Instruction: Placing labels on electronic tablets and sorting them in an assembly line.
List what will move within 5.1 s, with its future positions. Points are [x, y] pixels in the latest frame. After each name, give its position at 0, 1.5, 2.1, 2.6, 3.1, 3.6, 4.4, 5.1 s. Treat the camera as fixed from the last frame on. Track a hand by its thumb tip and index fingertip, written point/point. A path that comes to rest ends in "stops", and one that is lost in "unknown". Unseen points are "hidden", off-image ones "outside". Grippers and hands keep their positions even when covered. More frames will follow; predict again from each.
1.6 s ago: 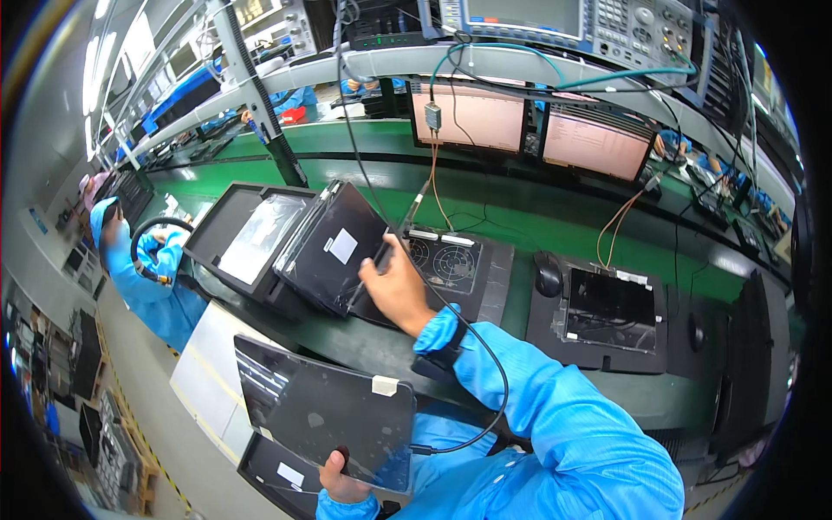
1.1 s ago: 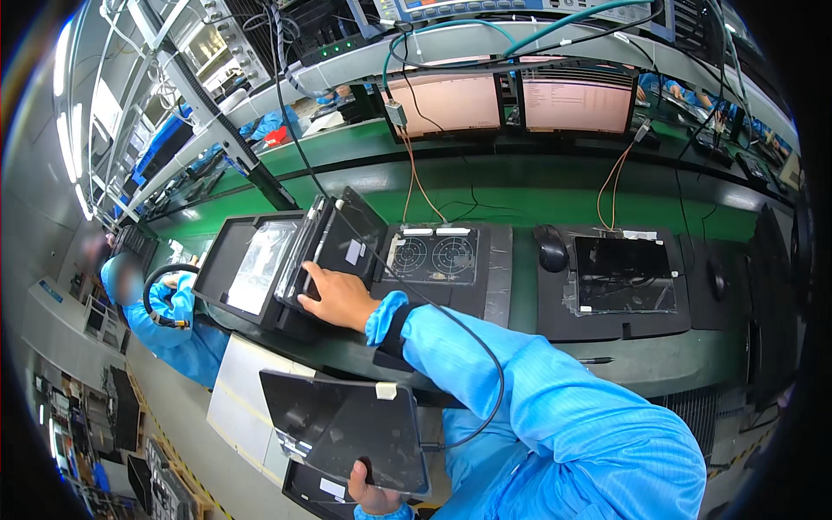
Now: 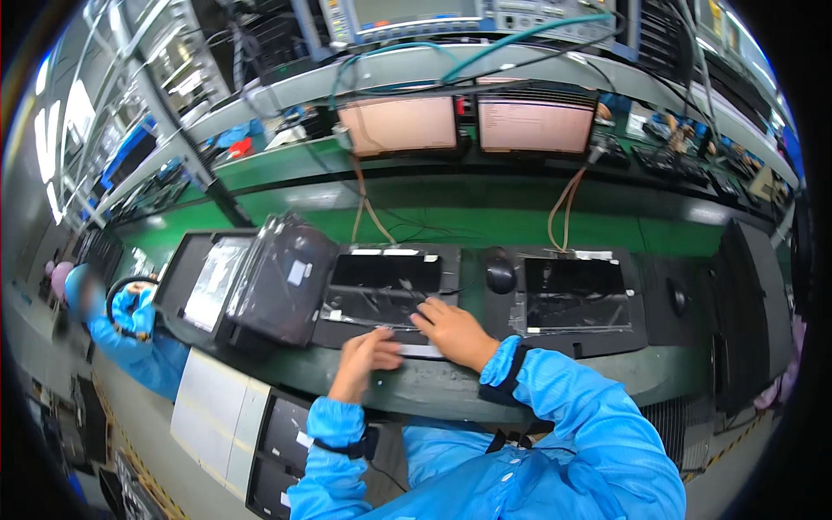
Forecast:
film-wrapped tablet: [576, 294] [576, 294] [587, 294] [440, 434] [541, 331] [577, 303] stops
black foam tray holding two tablets: [286, 461] [286, 461] [286, 461] [286, 461] [306, 467] [286, 458] [297, 461] [297, 461]
black pen: [533, 382] [533, 382] [533, 382] [533, 382] [533, 382] [533, 382] [317, 428] [303, 451]
left hand: [383, 329]/[383, 327] [550, 352]/[545, 315] [587, 314]/[591, 289] [412, 451]/[419, 431] [354, 486]/[325, 471] [333, 477]/[307, 461] [340, 489]/[314, 486] [341, 489]/[319, 488]
right hand: [429, 334]/[418, 317] [633, 297]/[630, 284] [661, 268]/[662, 247] [477, 425]/[466, 419] [576, 323]/[564, 325] [591, 333]/[598, 327] [308, 439]/[309, 434] [299, 460]/[298, 457]

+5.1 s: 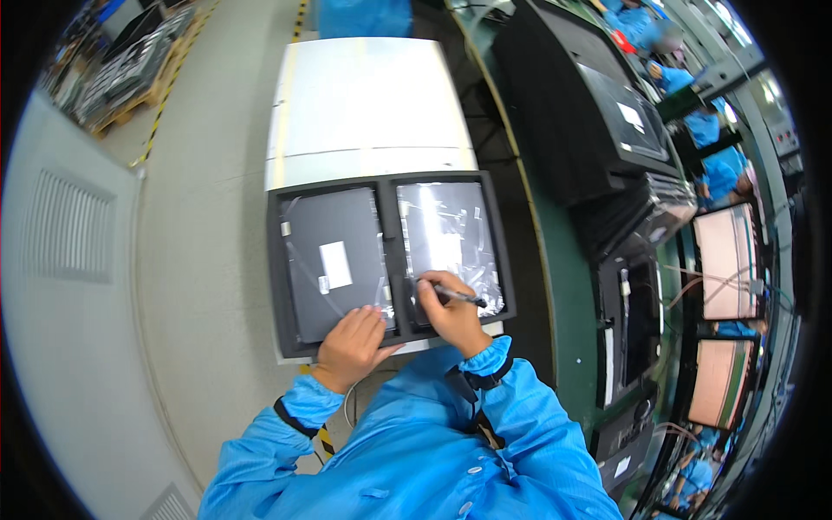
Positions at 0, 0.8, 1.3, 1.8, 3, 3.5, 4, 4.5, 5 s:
film-wrapped tablet: [624, 464] [624, 464] [624, 464] [624, 464] [624, 464] [618, 464] [609, 481] [614, 449] [579, 403]
black foam tray holding two tablets: [387, 260] [387, 260] [385, 174] hidden [446, 132] stops
flat black foam tray: hidden hidden hidden outside [439, 328] [429, 304] stops
black pen: [452, 294] [387, 299] [573, 448] outside hidden [581, 496] outside [587, 503] [589, 495]
left hand: [396, 345]/[381, 319] [386, 347]/[382, 325] [372, 247]/[366, 219] [500, 180]/[495, 158] [290, 275]/[288, 256] [532, 367]/[541, 341] [608, 475]/[601, 474] [587, 472]/[595, 459] [552, 440]/[561, 418]
right hand: [422, 283]/[421, 276] [357, 293]/[356, 282] [565, 428]/[572, 414] outside [499, 403]/[499, 392] [581, 485]/[602, 479] [576, 518]/[593, 511] [595, 490]/[601, 485] [596, 481]/[604, 470]

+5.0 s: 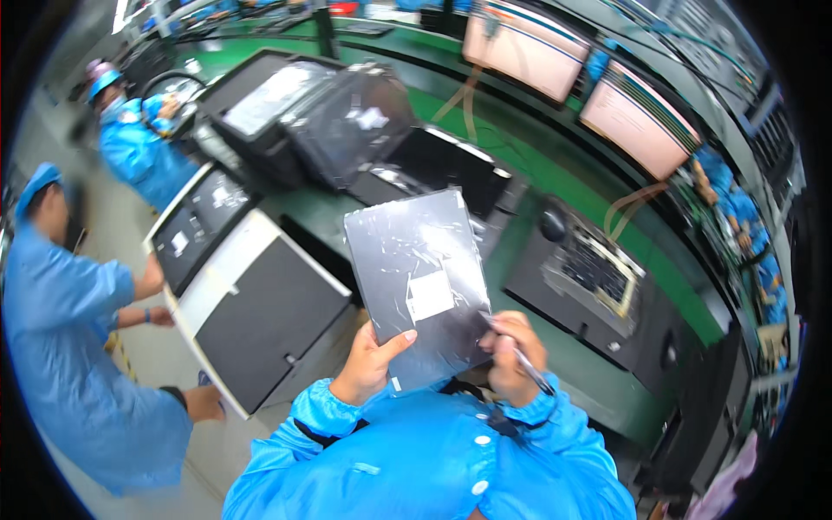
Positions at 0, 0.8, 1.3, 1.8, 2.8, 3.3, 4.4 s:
film-wrapped tablet: [419, 289] [310, 291] stops
black two-slot foam tray: [722, 416] [722, 416] [735, 417] outside [586, 447] [590, 447] [614, 443]
black pen: [520, 356] [658, 337] [644, 330] stops
left hand: [407, 337]/[408, 312] [265, 297]/[258, 294] [522, 325]/[529, 311] [542, 349]/[550, 343] [538, 344]/[543, 338] [538, 346]/[544, 339] [545, 353]/[551, 345]
right hand: [497, 339]/[493, 322] [640, 346]/[635, 361] [699, 429]/[707, 433] [575, 503]/[576, 510] [596, 463]/[595, 466] [606, 456]/[603, 462] [730, 393]/[734, 397]

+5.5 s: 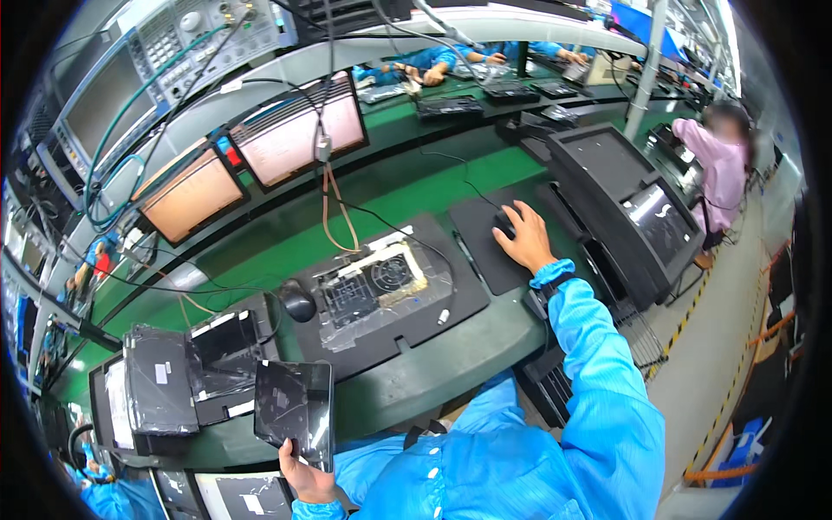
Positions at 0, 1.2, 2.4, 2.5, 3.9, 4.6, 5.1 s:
film-wrapped tablet: [294, 409] [286, 376] [319, 447] [319, 447] [330, 424] [388, 288] [382, 288]
black USB cable: [439, 257] [378, 340] [377, 314] [377, 314] [394, 295] [473, 236] [447, 245]
left hand: [282, 441]/[290, 420] [277, 416]/[288, 389] [305, 476]/[298, 464] [305, 476]/[299, 463] [319, 451]/[314, 441] [378, 352]/[327, 309] [374, 343]/[338, 310]
right hand: [499, 231]/[508, 207] [382, 345]/[355, 347] [378, 404]/[352, 402] [378, 405]/[349, 405] [384, 396]/[387, 389] [436, 267]/[428, 271] [438, 311]/[446, 262]

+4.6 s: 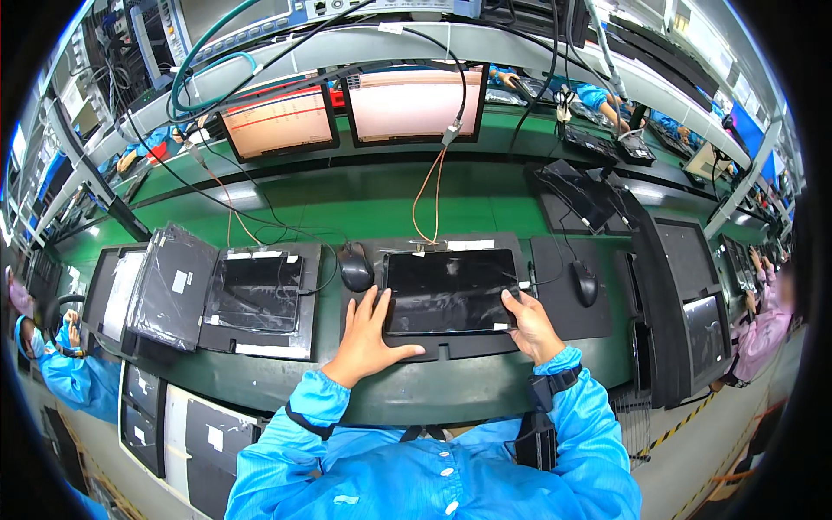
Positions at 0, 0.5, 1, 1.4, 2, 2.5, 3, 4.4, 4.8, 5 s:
film-wrapped tablet: [255, 291] [255, 291] [255, 291] [254, 298] [98, 285] stops
black USB cable: [326, 281] [326, 281] [309, 278] [314, 256] [293, 270] stops
black USB cable: [553, 277] [535, 278] stops
left hand: [416, 350]/[383, 288] [415, 339]/[393, 293] [281, 337]/[277, 325] [262, 313]/[271, 311] [93, 287]/[95, 282] [109, 267]/[120, 267] [104, 317]/[92, 314] [319, 397]/[321, 390] [337, 356]/[342, 348] [351, 290]/[353, 272]
right hand: [504, 290]/[493, 290] [489, 333]/[514, 290] [320, 305]/[318, 290] [309, 299]/[312, 287] [315, 386]/[303, 368] [316, 387]/[308, 372] [319, 382]/[316, 371] [333, 274]/[345, 244] [588, 212]/[594, 214] [574, 200]/[591, 201]

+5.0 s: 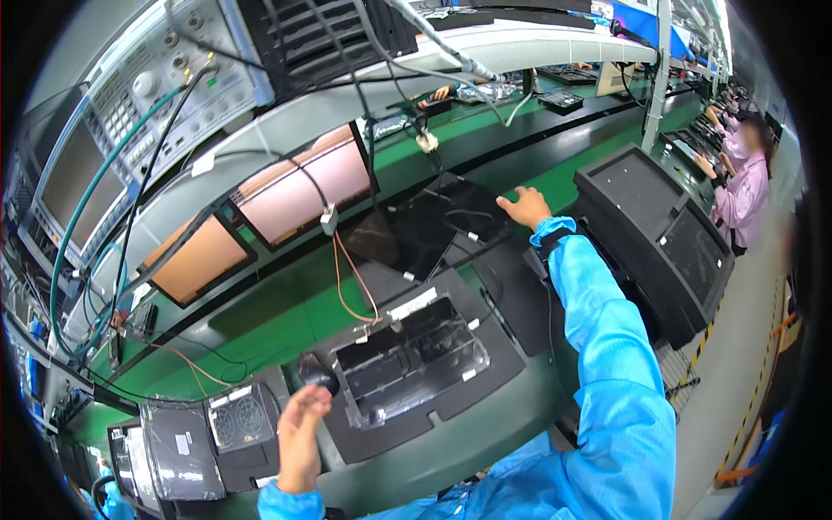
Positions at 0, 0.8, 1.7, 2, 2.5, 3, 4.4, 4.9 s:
film-wrapped tablet: [465, 208] [453, 229] [700, 210] [706, 248] [694, 262] [279, 519] [234, 475] [233, 435]
film-wrapped tablet: [397, 240] [373, 255] [636, 141] [657, 191] hidden hidden hidden hidden
flat black foam tray: [422, 244] [410, 260] [682, 187] [634, 226] [634, 226] [634, 226] hidden hidden
black USB cable: [267, 402] [267, 402] [267, 402] [267, 402] [267, 402] [267, 402] [269, 450] [254, 387]
left hand: [319, 406]/[315, 386] [353, 279]/[353, 284] [270, 377]/[283, 361] [374, 464]/[383, 455] [416, 483]/[426, 451] outside/[302, 514] [268, 482]/[267, 468] [256, 456]/[269, 466]
right hand: [500, 198]/[518, 187] [462, 211]/[462, 223] [720, 237]/[712, 230] [721, 273]/[720, 301] [729, 322]/[714, 306] [301, 429]/[292, 418] [286, 466]/[271, 450] [299, 456]/[278, 442]

